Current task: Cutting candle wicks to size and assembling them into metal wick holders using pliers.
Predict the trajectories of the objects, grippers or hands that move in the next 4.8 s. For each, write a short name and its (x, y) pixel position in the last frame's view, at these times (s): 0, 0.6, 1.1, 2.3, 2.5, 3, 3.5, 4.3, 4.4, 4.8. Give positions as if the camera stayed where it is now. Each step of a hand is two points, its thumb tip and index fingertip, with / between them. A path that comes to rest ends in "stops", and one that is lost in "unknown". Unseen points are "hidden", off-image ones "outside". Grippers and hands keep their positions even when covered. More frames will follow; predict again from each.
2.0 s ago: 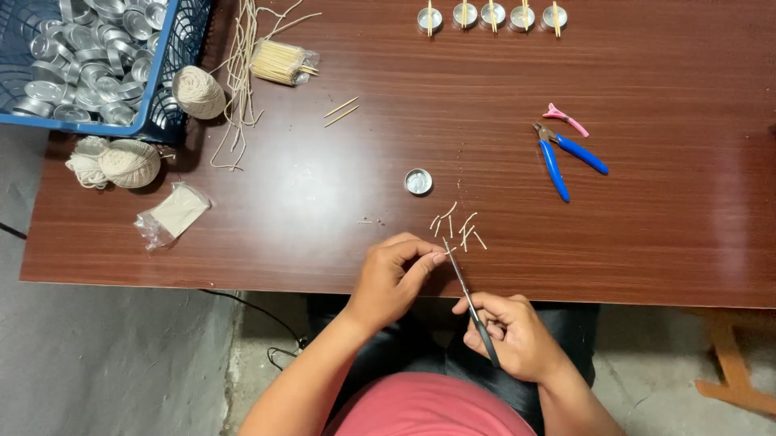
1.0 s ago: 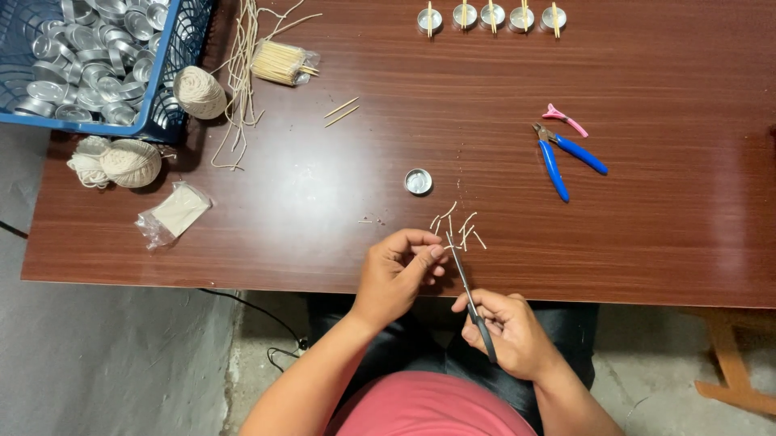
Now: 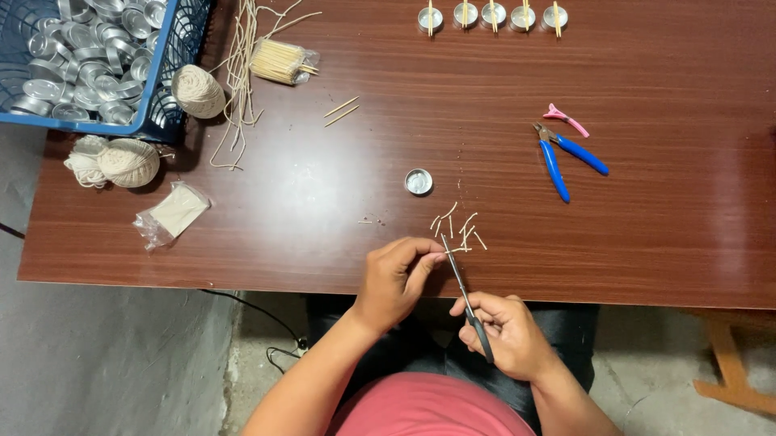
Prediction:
black-handled scissors: (467, 303) (464, 295) (470, 292) (541, 271) (618, 249) (705, 213) (708, 207) stops
bunch of short wick pieces: (458, 226) (458, 226) (458, 226) (458, 226) (458, 226) (458, 226) (458, 226) (453, 220) (446, 215) (445, 226)
short white wick string: (455, 251) (450, 245) (434, 241) (430, 236) (430, 236) (430, 236) (430, 236) hidden hidden hidden
left hand: (439, 253)/(440, 255) (438, 250)/(436, 249) (419, 248)/(433, 235) (414, 233)/(414, 214) (396, 238)/(393, 222) (393, 245)/(365, 213) (361, 230)/(361, 232) (441, 238)/(444, 219) (440, 237)/(447, 214) (432, 247)/(435, 220)
right hand: (458, 330)/(454, 318) (457, 322)/(456, 315) (464, 312)/(459, 313) (527, 303)/(542, 277) (600, 277)/(625, 255) (683, 235)/(714, 229) (701, 236)/(724, 221) (455, 243)/(459, 219) (452, 239)/(450, 221) (469, 257)/(472, 229)

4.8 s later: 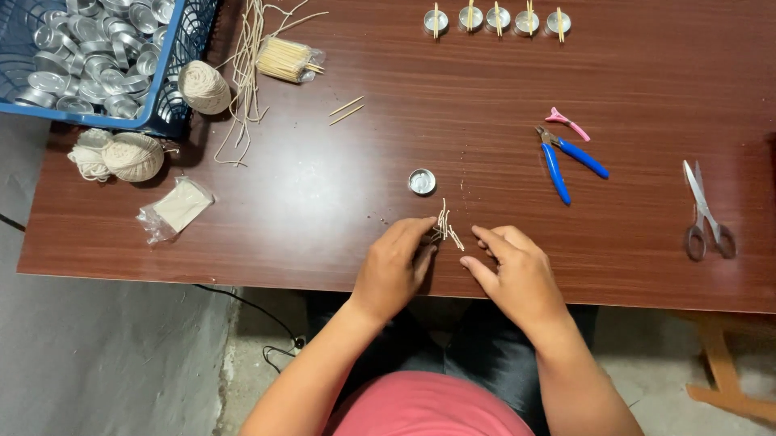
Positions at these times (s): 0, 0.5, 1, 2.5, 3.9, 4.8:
pink clip with thin wire: (565, 121) (565, 121) (565, 121) (565, 121) (565, 121) (488, 149)
bunch of short wick pieces: (446, 226) (439, 223) (405, 217) (344, 173) stops
left hand: (433, 248)/(437, 220) (427, 240)/(431, 225) (355, 218)/(349, 211) (337, 111)/(340, 115) (364, 104)/(348, 101) (494, 153)/(497, 141)
right hand: (469, 258)/(473, 230) (454, 243)/(452, 219) (414, 229)/(408, 220) (490, 166)/(488, 162) (580, 123)/(590, 96) (496, 156)/(496, 148)

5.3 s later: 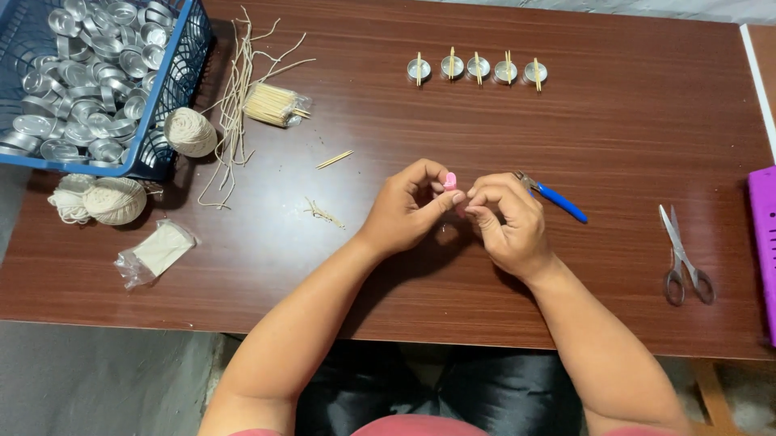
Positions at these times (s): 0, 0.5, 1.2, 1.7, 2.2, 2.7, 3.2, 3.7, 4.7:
blue-handled cutting pliers: (544, 196) (544, 196) (544, 196) (544, 196) (544, 196) (521, 202) (475, 232) (471, 231) (465, 220)
pink clip with thin wire: (450, 183) (447, 187) (448, 186) (446, 177) (442, 171) (438, 168) (430, 159) (438, 167) (442, 173)
thin copper wire piece: hidden hidden hidden hidden hidden hidden (458, 165) (466, 174) (456, 189)
left hand: (464, 196)/(456, 186) (461, 191)/(450, 181) (461, 199)/(455, 191) (458, 190)/(452, 185) (451, 189)/(445, 188) (450, 185)/(442, 186) (445, 175)/(438, 167) (453, 185)/(444, 178) (452, 191)/(445, 182)
right hand: (467, 206)/(470, 207) (470, 201)/(475, 208) (480, 188)/(482, 200) (485, 181)/(487, 193) (541, 199)/(566, 163) (526, 222)/(546, 201) (482, 251)/(464, 222) (474, 244)/(459, 221) (468, 232)/(459, 232)

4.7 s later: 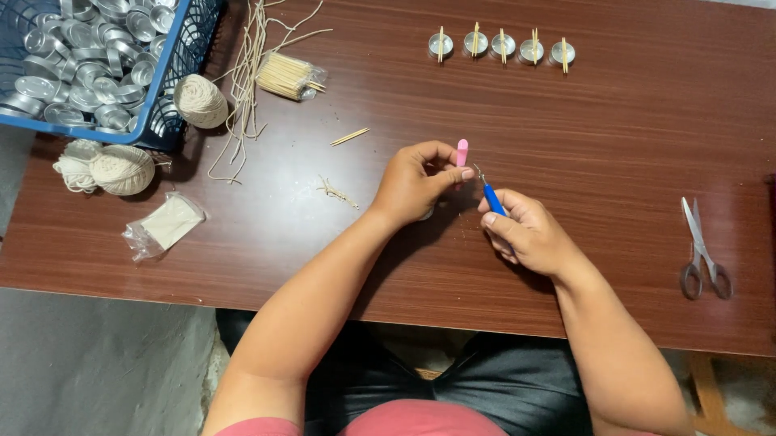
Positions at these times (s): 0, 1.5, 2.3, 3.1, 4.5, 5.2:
blue-handled cutting pliers: (493, 201) (531, 202) (528, 206) (530, 204) (536, 196) (498, 213)
pink clip with thin wire: (462, 154) (476, 172) (492, 189) (487, 193) (482, 165) (478, 158)
thin copper wire piece: (478, 171) (538, 163) stops
left hand: (472, 173)/(465, 163) (484, 195)/(479, 180) (495, 211)/(500, 192) (494, 210)/(495, 194) (489, 185)/(490, 165) (485, 179)/(485, 159)
right hand: (486, 217)/(476, 217) (504, 209)/(521, 193) (493, 201)/(509, 204) (497, 200)/(513, 206) (512, 194)/(524, 179) (477, 234)/(482, 207)

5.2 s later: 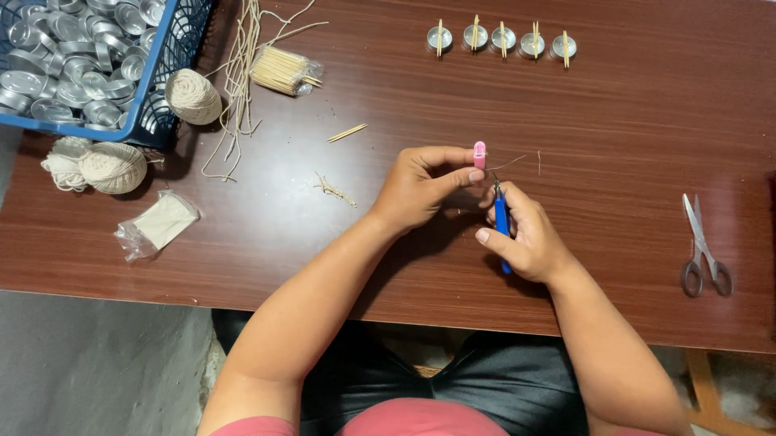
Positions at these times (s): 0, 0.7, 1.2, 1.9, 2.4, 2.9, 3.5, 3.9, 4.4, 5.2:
blue-handled cutting pliers: (501, 214) (499, 208) (500, 208) (498, 203) (507, 198) (518, 201) (514, 213) (513, 214) (530, 202) (561, 163)
pink clip with thin wire: (479, 156) (483, 159) (483, 160) (482, 159) (458, 140) (455, 145) (458, 166) (462, 174) (472, 187) (453, 145)
thin copper wire piece: (512, 162) (513, 167) (508, 166) (508, 164) (487, 166) (486, 172) (489, 170) (491, 184) (494, 196) hidden
left hand: (486, 178)/(486, 157) (488, 182)/(488, 162) (489, 184)/(489, 165) (481, 171)/(482, 162) (459, 153)/(459, 146) (455, 156)/(461, 151) (478, 197)/(491, 166) (488, 187)/(494, 179) (484, 200)/(491, 198) (449, 158)/(470, 151)
right hand: (477, 233)/(483, 206) (480, 223)/(479, 210) (482, 219)/(480, 211) (483, 212)/(486, 205) (490, 211)/(484, 214) (514, 210)/(489, 211) (517, 226)/(487, 225) (518, 228)/(487, 227) (493, 198)/(512, 191) (542, 169)/(550, 161)

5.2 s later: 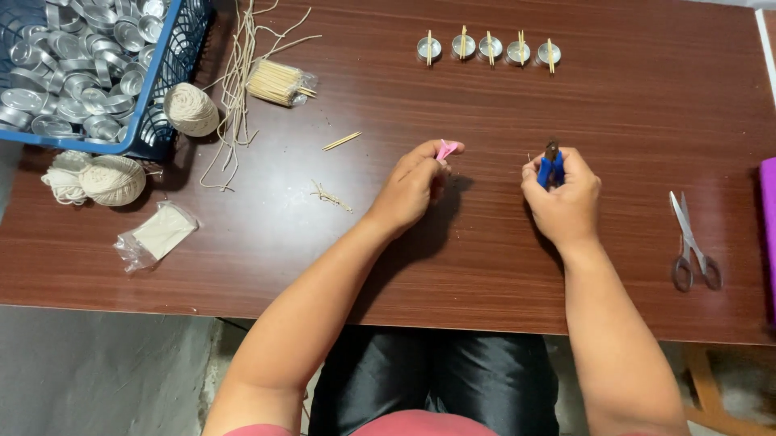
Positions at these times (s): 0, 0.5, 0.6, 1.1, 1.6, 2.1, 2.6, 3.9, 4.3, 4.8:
blue-handled cutting pliers: (550, 166) (585, 170) (562, 183) (531, 199) (526, 200) (526, 201) (530, 202) (538, 197) (545, 192) (546, 196)
pink clip with thin wire: (445, 151) (453, 159) (460, 164) (491, 180) (488, 190) (488, 191) (489, 190) (476, 184) (475, 177) (469, 154)
left hand: (442, 163)/(462, 156) (447, 165)/(466, 150) (453, 172)/(471, 154) (496, 201)/(500, 172) (495, 210)/(495, 175) (488, 205)/(490, 189) (493, 210)/(497, 184) (485, 201)/(484, 191) (482, 197)/(476, 184) (473, 170)/(472, 160)
right hand: (532, 172)/(539, 164) (557, 170)/(570, 154) (533, 177)/(548, 162) (501, 193)/(517, 180) (481, 199)/(499, 192) (492, 199)/(512, 198) (497, 197)/(517, 201) (507, 193)/(523, 195) (512, 190)/(528, 192) (521, 202)/(519, 179)

